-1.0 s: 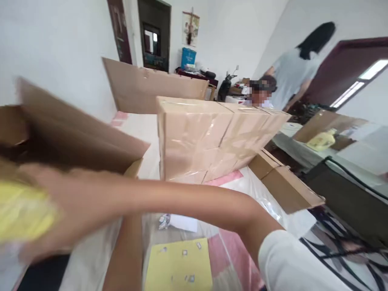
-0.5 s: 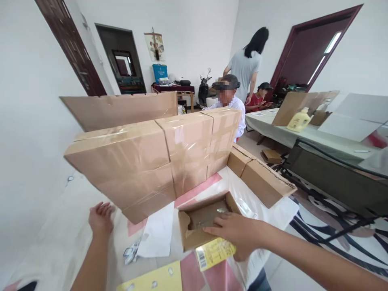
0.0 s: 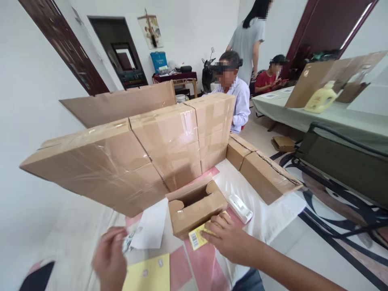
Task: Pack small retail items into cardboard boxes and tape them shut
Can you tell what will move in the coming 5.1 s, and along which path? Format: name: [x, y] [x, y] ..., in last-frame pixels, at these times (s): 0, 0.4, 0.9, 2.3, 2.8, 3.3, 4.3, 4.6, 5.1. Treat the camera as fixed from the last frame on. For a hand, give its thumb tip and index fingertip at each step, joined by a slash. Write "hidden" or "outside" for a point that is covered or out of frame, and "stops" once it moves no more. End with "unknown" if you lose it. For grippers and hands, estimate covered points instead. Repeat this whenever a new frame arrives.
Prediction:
small brown cardboard box: [196, 209] [196, 206] [200, 221] [200, 229] [202, 228] [198, 236] [202, 253] [204, 247] [202, 246]
yellow retail carton with barcode: [207, 233] [218, 253] [199, 212] [196, 229] [205, 223] [201, 230] [198, 236] [200, 227] [202, 232]
left hand: [134, 231]/[136, 228] [191, 224]/[191, 206] [196, 253]/[204, 250] [184, 247]/[181, 235] [186, 249]/[183, 237] [185, 261]/[181, 239] [164, 262]/[161, 274] [194, 248]/[200, 223] [200, 243]/[200, 229]
right hand: [214, 239]/[201, 232] [237, 245]/[222, 231] [214, 210]/[204, 203] [218, 213]/[217, 215] [224, 216]/[222, 219] [223, 223]/[222, 226] [223, 225]/[212, 225] [225, 221]/[212, 221] [226, 221]/[214, 221]

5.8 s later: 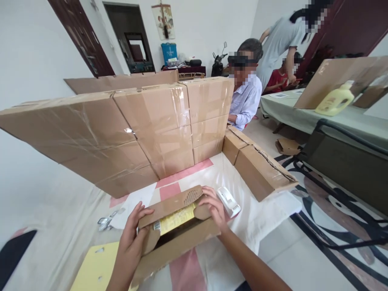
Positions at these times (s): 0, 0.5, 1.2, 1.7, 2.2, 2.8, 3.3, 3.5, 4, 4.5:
small brown cardboard box: [175, 230] [172, 225] [172, 211] [174, 217] stops
strip of clear tape: hidden hidden hidden hidden hidden [241, 205] [240, 208] [239, 210] [230, 234] [180, 262]
left hand: [143, 221]/[141, 202] [124, 241]/[138, 208] [178, 234]/[183, 215] [234, 212]/[227, 188] [232, 211]/[223, 188] [234, 211]/[224, 188] [234, 212]/[225, 188] [235, 212]/[225, 187] [237, 246]/[234, 227] [172, 281]/[175, 279]
right hand: [208, 204]/[198, 206] [208, 213]/[200, 192] [202, 197]/[197, 187] [236, 192]/[234, 204] [230, 196]/[237, 206] [240, 206]/[247, 217] [239, 210]/[245, 222] [238, 211]/[240, 221] [233, 246]/[234, 254] [192, 253]/[191, 256]

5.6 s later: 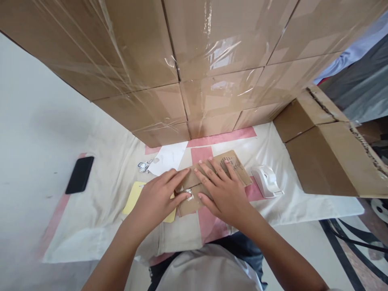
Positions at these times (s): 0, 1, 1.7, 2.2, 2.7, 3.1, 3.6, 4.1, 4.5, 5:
small white label sticker: hidden hidden hidden hidden [140, 186] [139, 188] [141, 190] [143, 190] [136, 204] [147, 206]
left hand: [187, 191]/[188, 172] [143, 178]/[138, 171] [134, 179]/[136, 175] [134, 191]/[132, 183] [135, 188]/[138, 185] [135, 192]/[137, 188] [138, 194]/[141, 192] [137, 195]/[143, 194] [133, 204]/[137, 204] [133, 211]/[137, 211]
right hand: [198, 192]/[195, 171] [202, 192]/[196, 172] [183, 211]/[173, 209] [147, 203]/[141, 200] [145, 187]/[141, 185] [144, 191]/[142, 190] [144, 191]/[142, 188] [147, 192]/[144, 189] [136, 205]/[132, 198] [146, 207]/[144, 211]

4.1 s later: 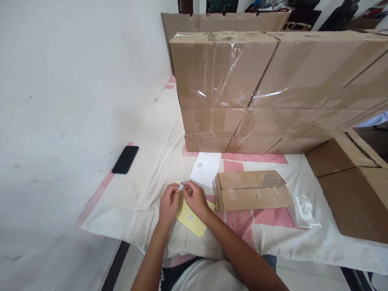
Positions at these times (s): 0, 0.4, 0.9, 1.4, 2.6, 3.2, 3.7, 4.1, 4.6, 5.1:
small brown cardboard box: [252, 191] [252, 191] [252, 191] [253, 193] [239, 197] [237, 198] [236, 197] [235, 197] [254, 203] [309, 238]
small white label sticker: [181, 187] [178, 197] [189, 201] [281, 234] [275, 213] [273, 210] [272, 210] [272, 210] hidden hidden
left hand: [177, 190]/[180, 190] [176, 196]/[176, 198] [177, 202]/[179, 204] [258, 216]/[259, 189] [231, 209]/[252, 192] [230, 209]/[251, 192] [230, 209]/[250, 191] [228, 208]/[249, 191] [243, 211]/[264, 196] [254, 219]/[278, 215]
right hand: [184, 189]/[181, 186] [179, 198]/[176, 191] [190, 202]/[185, 205] [285, 240]/[281, 243] [274, 212]/[277, 214] [276, 214]/[271, 218] [277, 224]/[271, 212] [277, 228]/[269, 211] [278, 249]/[301, 206] unknown

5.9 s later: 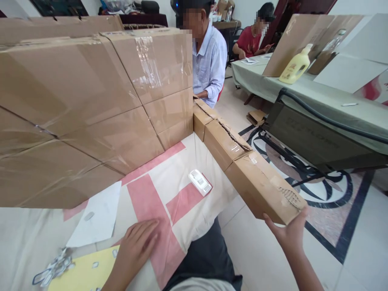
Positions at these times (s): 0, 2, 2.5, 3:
small brown cardboard box: [266, 190] hidden [240, 183] [240, 183]
left hand: [155, 236]/[159, 224] [127, 266]/[132, 260] [1, 269]/[10, 262] [20, 242]/[30, 235]

